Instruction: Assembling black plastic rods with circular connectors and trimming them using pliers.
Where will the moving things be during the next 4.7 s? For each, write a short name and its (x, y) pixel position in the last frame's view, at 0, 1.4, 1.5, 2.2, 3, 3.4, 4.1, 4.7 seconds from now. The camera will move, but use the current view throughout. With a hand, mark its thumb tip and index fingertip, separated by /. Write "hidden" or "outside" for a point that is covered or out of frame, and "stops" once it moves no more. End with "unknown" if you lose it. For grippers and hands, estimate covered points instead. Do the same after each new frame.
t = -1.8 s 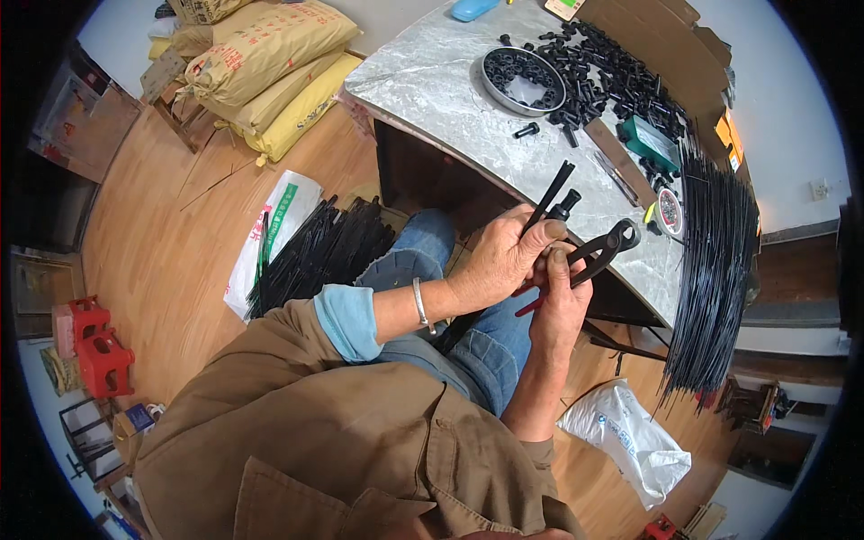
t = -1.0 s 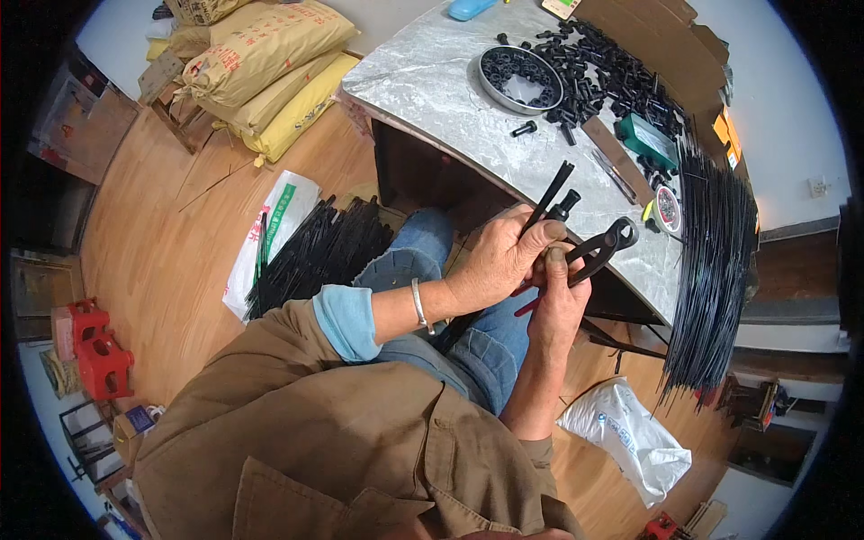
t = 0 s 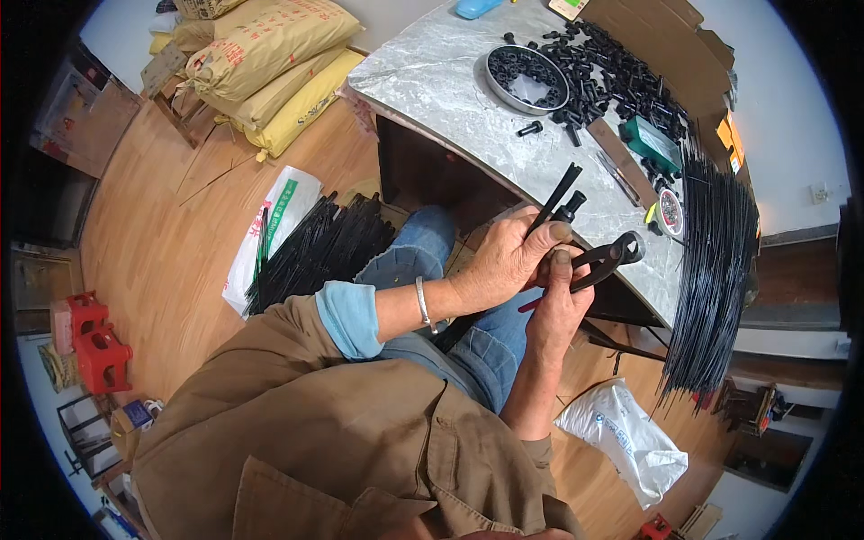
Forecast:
red-handled pincer pliers: (587, 271) (557, 334) (559, 335) (569, 363) (577, 354) (577, 327) (617, 237) (617, 237)
bundle of black rods: (510, 263) (512, 269) (515, 271) (534, 282) (527, 277) (526, 276) (407, 89) (577, 317)
left hand: (562, 228)/(561, 240) (562, 213)/(555, 262) (565, 219)/(557, 266) (582, 243)/(564, 296) (575, 233)/(560, 282) (574, 226)/(561, 269) outside/(385, 12) (567, 315)/(562, 300)
right hand: (564, 249)/(550, 254) (539, 334)/(525, 339) (540, 337)/(525, 344) (568, 353)/(526, 363) (558, 349)/(544, 361) (553, 322)/(564, 323) (558, 264)/(574, 263) (587, 309)/(580, 311)

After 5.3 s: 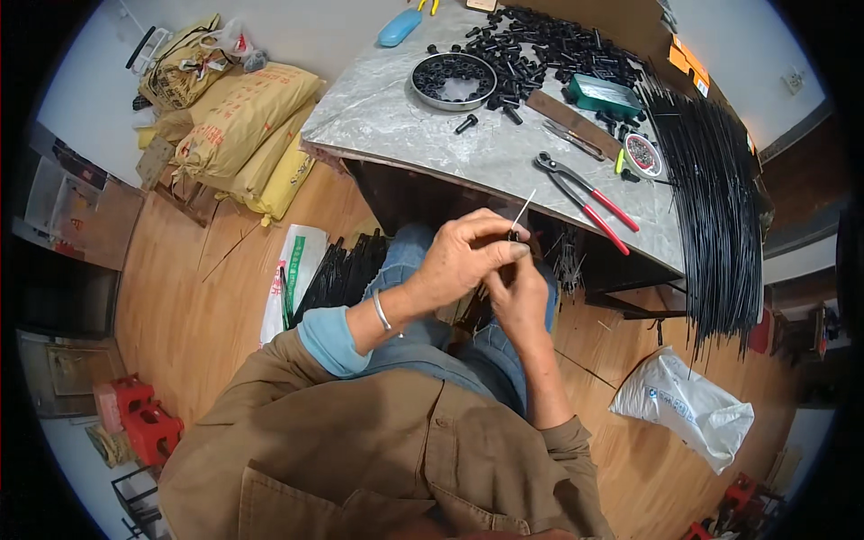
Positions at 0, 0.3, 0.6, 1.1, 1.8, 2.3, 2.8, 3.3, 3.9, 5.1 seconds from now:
bundle of black rods: (491, 281) (482, 292) (482, 302) (487, 295) (484, 286) (489, 265) (480, 238) (482, 253) stops
left hand: (520, 257)/(526, 244) (515, 263)/(521, 255) (514, 273)/(499, 270) (522, 260)/(509, 267) (531, 242)/(518, 238) (450, 88)/(439, 79) (500, 166)/(511, 176) (495, 171)/(505, 175) (500, 161)/(508, 164) (507, 166)/(510, 168)
right hand: (489, 266)/(503, 258) (501, 265)/(512, 271) (506, 292)/(506, 287) (515, 283)/(518, 283) (507, 265)/(507, 258) (508, 239)/(507, 238) (494, 213)/(490, 211) (492, 219)/(491, 219) stops

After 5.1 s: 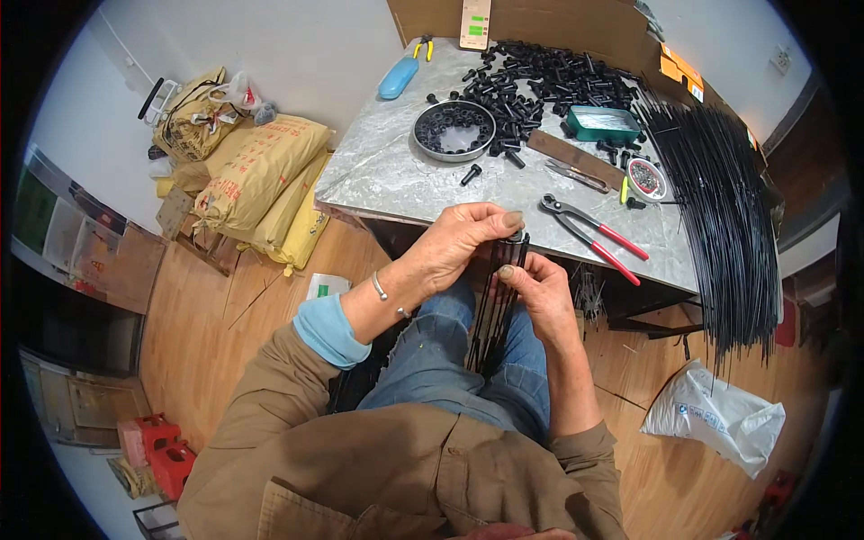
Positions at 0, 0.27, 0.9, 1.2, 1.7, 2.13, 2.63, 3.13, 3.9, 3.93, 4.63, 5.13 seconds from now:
bundle of black rods: (497, 301) (498, 303) (495, 313) (495, 321) (501, 316) (501, 314) (496, 320) (496, 323) (490, 320) (490, 319) (477, 321) (476, 319)
small black circular connector: (517, 235) (519, 236) (520, 260) (517, 272) (525, 253) (526, 244) (514, 248) (515, 265) (506, 254) (505, 249) (497, 254) (491, 254)
left hand: (510, 217)/(514, 217) (513, 246)/(522, 233) (509, 264)/(521, 250) (505, 280)/(521, 264) (518, 257)/(524, 232) (528, 260)/(520, 242) (521, 263)/(514, 245) (514, 280)/(516, 267) (519, 275)/(529, 278) (516, 267)/(528, 271) (500, 260)/(526, 251) (490, 257)/(518, 266)
right hand: (503, 269)/(503, 270) (508, 269)/(506, 269) (511, 284)/(513, 290) (504, 298)/(516, 307) (509, 287)/(516, 299) (512, 271)/(519, 294) (516, 276)/(519, 290) (509, 292)/(519, 298) (512, 280)/(524, 291) (522, 274)/(532, 287) (523, 261)/(518, 273) (546, 262)/(546, 270)

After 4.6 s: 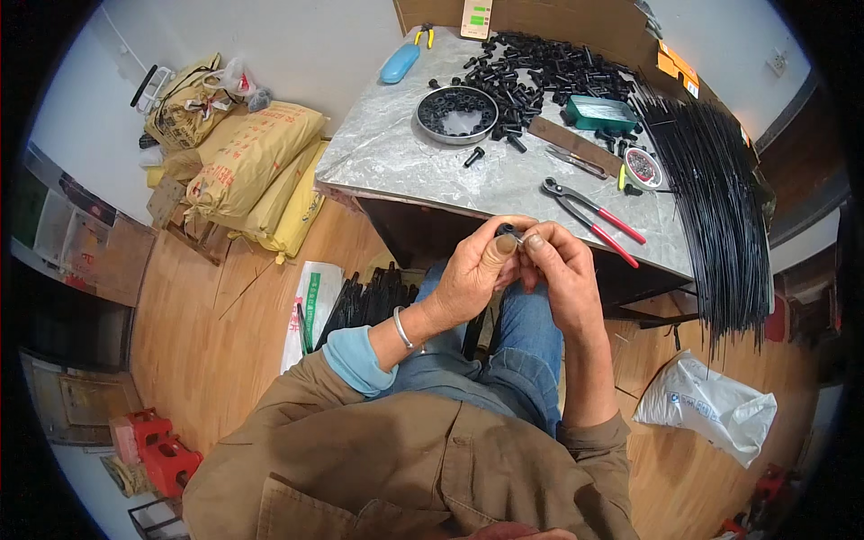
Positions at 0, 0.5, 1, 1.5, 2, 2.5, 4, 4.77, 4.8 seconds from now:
red-handled pincer pliers: (593, 216) (593, 216) (595, 214) (569, 273) (535, 321) (540, 331) (538, 324) stops
bundle of black rods: (486, 297) (486, 295) (468, 300) (477, 304) (477, 302) (472, 306) (466, 305) (473, 293) (462, 289)
small black circular connector: (506, 231) (501, 231) (486, 240) (492, 244) (497, 248) hidden hidden hidden hidden
left hand: (512, 235)/(533, 230) (502, 233)/(525, 244) (469, 209)/(500, 260) (484, 215)/(510, 256) (485, 217)/(509, 251) (490, 221)/(507, 264) (484, 224)/(503, 266) (474, 218)/(493, 257) (464, 212)/(488, 252)
right hand: (532, 238)/(526, 250) (553, 240)/(552, 248) (598, 218)/(611, 219) (592, 293)/(603, 279) (542, 351)/(541, 341) (534, 363)/(538, 361) (531, 332)/(521, 346) (525, 324)/(531, 339) (536, 312)/(542, 319)

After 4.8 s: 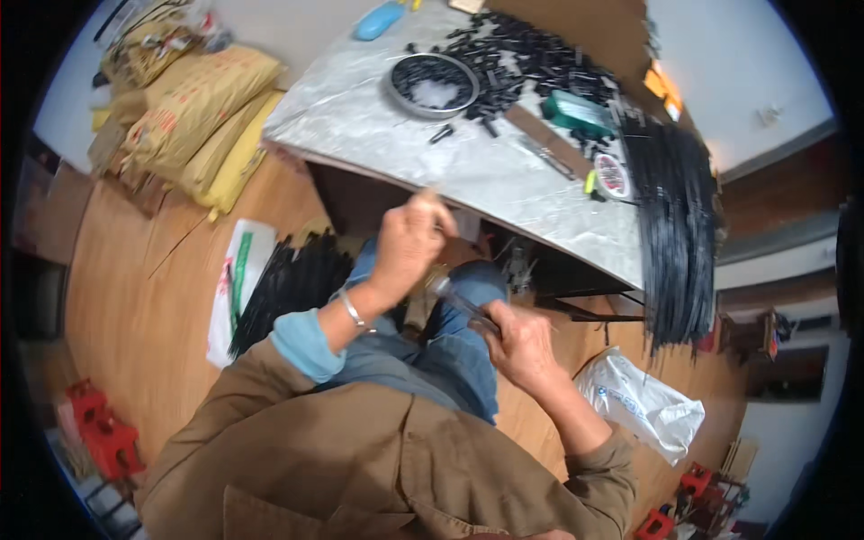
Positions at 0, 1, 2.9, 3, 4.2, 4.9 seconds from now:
red-handled pincer pliers: (483, 320) (612, 164) (514, 228) (514, 228) (502, 283) (492, 328)
bundle of black rods: (414, 279) hidden (428, 278) (429, 278) (407, 263) (434, 277)
small black circular connector: hidden hidden (461, 226) (462, 226) (432, 215) hidden
right hand: (489, 309)/(494, 316) (610, 169)/(617, 170) (479, 218)/(470, 230) (477, 219)/(468, 231) (480, 300)/(470, 269) (481, 342)/(461, 319)

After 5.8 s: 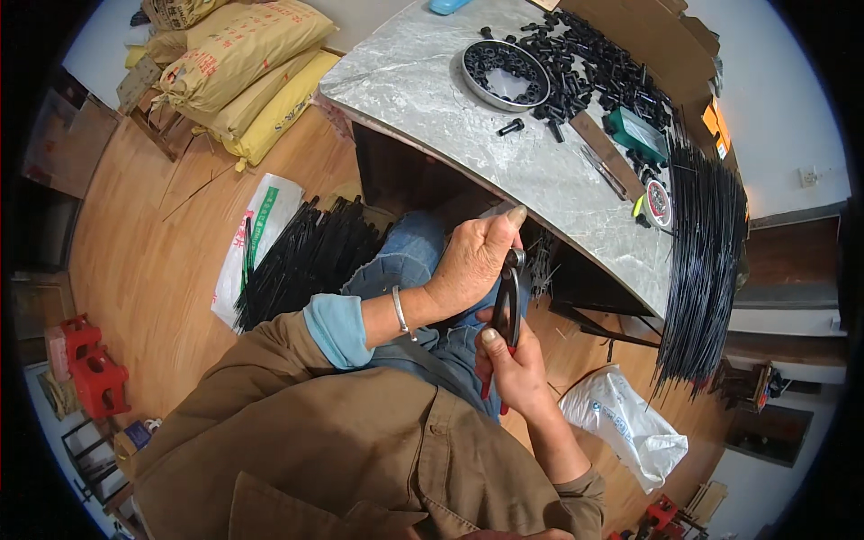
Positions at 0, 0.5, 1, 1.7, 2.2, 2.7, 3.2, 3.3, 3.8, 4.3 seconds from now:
red-handled pincer pliers: (502, 328) (512, 348) (515, 344) (524, 353) (525, 352) (536, 323) (546, 336) (547, 338) (538, 341) (589, 221)
bundle of black rods: (478, 277) (475, 289) (475, 293) (483, 301) (482, 301) (482, 291) (484, 292) (483, 291) (484, 296) (343, 90)
left hand: (519, 213)/(509, 256) (515, 229)/(506, 271) (515, 233)/(510, 272) (524, 241)/(514, 280) (523, 245)/(512, 281) (520, 235)/(515, 271) (525, 235)/(518, 274) (526, 236)/(518, 274) (530, 243)/(518, 276) outside
right hand: (486, 332)/(483, 320) (497, 353)/(480, 345) (501, 353)/(484, 341) (512, 365)/(492, 356) (514, 362)/(491, 347) (531, 331)/(540, 315) (529, 348)/(525, 343) (530, 349)/(526, 346) (519, 348)/(522, 349) (573, 224)/(600, 226)

